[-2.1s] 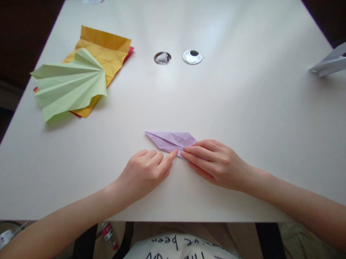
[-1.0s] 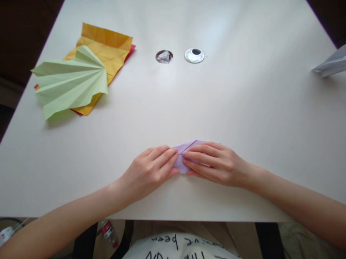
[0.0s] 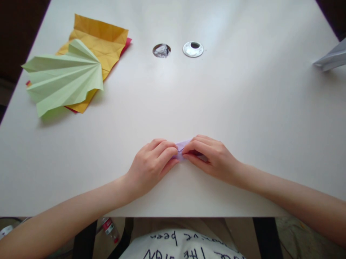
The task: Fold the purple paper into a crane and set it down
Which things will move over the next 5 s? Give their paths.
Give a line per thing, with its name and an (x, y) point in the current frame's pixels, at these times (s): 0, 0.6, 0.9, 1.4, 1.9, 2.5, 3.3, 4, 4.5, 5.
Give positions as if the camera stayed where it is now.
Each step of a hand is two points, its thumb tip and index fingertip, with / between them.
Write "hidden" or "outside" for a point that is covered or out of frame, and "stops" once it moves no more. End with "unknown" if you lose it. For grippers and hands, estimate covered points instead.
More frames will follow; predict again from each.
left hand: (177, 159)/(177, 156) (175, 158)/(181, 149) (176, 158)/(182, 151) (173, 159)/(182, 153) (172, 158)/(180, 153) (172, 158)/(180, 154) (171, 157)/(180, 154) (172, 156)/(173, 154) (165, 158)/(174, 150) (160, 158)/(161, 149)
right hand: (187, 154)/(185, 156) (187, 153)/(188, 158) (187, 153)/(188, 157) (185, 153)/(188, 157) (194, 153)/(193, 152) (200, 147)/(200, 148) (202, 157)/(209, 155) (190, 160)/(182, 156) (191, 155)/(184, 152) (191, 155)/(183, 152)

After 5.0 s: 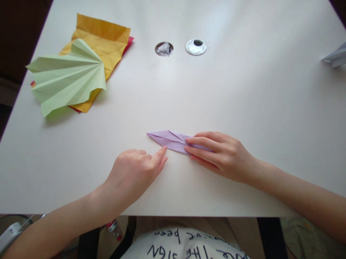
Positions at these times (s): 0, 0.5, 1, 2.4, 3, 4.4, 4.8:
purple origami paper: (183, 145) (190, 151) (189, 155) (185, 155) stops
left hand: (163, 157)/(164, 148) (165, 151)/(167, 139) (178, 166)/(170, 170) (172, 163)/(182, 157) (173, 164)/(184, 157) stops
right hand: (194, 155)/(187, 152) (198, 155)/(188, 151) (193, 160)/(188, 154) (191, 160)/(192, 159) stops

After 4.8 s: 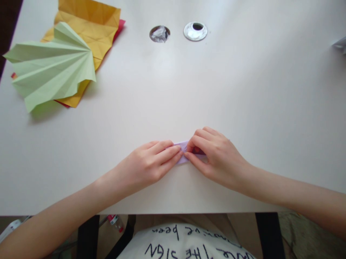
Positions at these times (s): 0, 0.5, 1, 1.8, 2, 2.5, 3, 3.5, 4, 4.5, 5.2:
purple origami paper: (183, 152) (183, 151) (184, 152) (182, 146) (182, 146) (182, 145) (182, 146) (186, 146) stops
left hand: (172, 161)/(183, 154) (175, 164)/(183, 154) (176, 162)/(185, 152) (168, 163)/(181, 155) (164, 163)/(180, 155) (160, 161)/(169, 152) (165, 158)/(172, 149) (176, 164)/(188, 154) (177, 164)/(187, 153) (176, 164)/(186, 154) (173, 162)/(186, 153)
right hand: (189, 150)/(193, 155) (187, 151)/(187, 153) (198, 162)/(188, 158) (194, 155)/(187, 153) (194, 155)/(187, 153) (195, 155)/(187, 153) (200, 155)/(187, 153) (207, 160)/(188, 157) (209, 164)/(189, 157) (222, 165)/(202, 160) (201, 141)/(196, 133)

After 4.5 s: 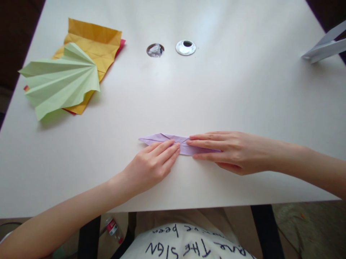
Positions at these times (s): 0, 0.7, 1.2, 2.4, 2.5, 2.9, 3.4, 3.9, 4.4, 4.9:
purple origami paper: (183, 145) (182, 145) (179, 144) (180, 145) (179, 145) (181, 155) (189, 136) (182, 141) (183, 149) (180, 150)
left hand: (172, 161)/(180, 151) (169, 159)/(180, 151) (169, 155)/(179, 150) (169, 155)/(178, 150) (169, 155)/(177, 150) (176, 155)/(176, 154) (184, 138)/(178, 141) (188, 143)/(180, 143) (192, 156)/(191, 146) (185, 160)/(183, 158)
right hand: (212, 160)/(195, 157) (192, 139)/(187, 132) (184, 139)/(182, 139) (192, 153)/(185, 153) (191, 158)/(185, 154) (187, 153)/(183, 154) (221, 108)/(221, 97) (191, 144)/(190, 144) (186, 152)/(190, 150) (185, 165)/(186, 153)

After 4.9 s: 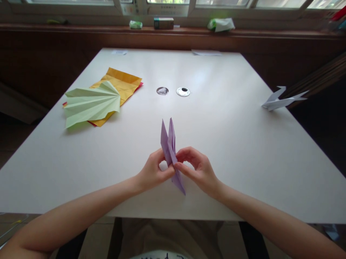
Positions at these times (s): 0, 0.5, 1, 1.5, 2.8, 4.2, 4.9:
purple origami paper: (172, 157) (173, 159) (174, 160) (176, 153) (177, 172) (178, 180) (178, 183)
left hand: (176, 166)/(174, 164) (174, 168)/(176, 167) (176, 166)/(174, 167) (175, 158)/(173, 158) (183, 165)/(172, 174) (184, 175)/(171, 182) (184, 175)/(173, 186)
right hand: (175, 167)/(177, 159) (178, 165)/(180, 153) (177, 161)/(175, 162) (178, 156)/(177, 155) (180, 158)/(177, 159) (190, 146)/(184, 143) (178, 162)/(171, 164)

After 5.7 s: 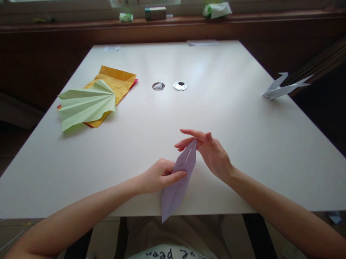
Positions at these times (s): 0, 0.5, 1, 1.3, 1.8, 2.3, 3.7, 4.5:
purple origami paper: (178, 180) (179, 170) (183, 155) (191, 146) (185, 161) (180, 160) (180, 176) (181, 158)
left hand: (187, 174)/(179, 186) (186, 168)/(189, 169) (186, 172)/(186, 172) (187, 173)/(188, 175) (187, 174)/(191, 171) (179, 151)/(186, 156) (187, 173)/(194, 184) (186, 167)/(193, 167)
right hand: (204, 132)/(181, 132) (180, 151)/(181, 157) (190, 141)/(190, 147) (199, 131)/(199, 139) (187, 138)/(190, 144) (184, 143)/(183, 151) (189, 140)/(176, 140) (182, 147)/(171, 149)

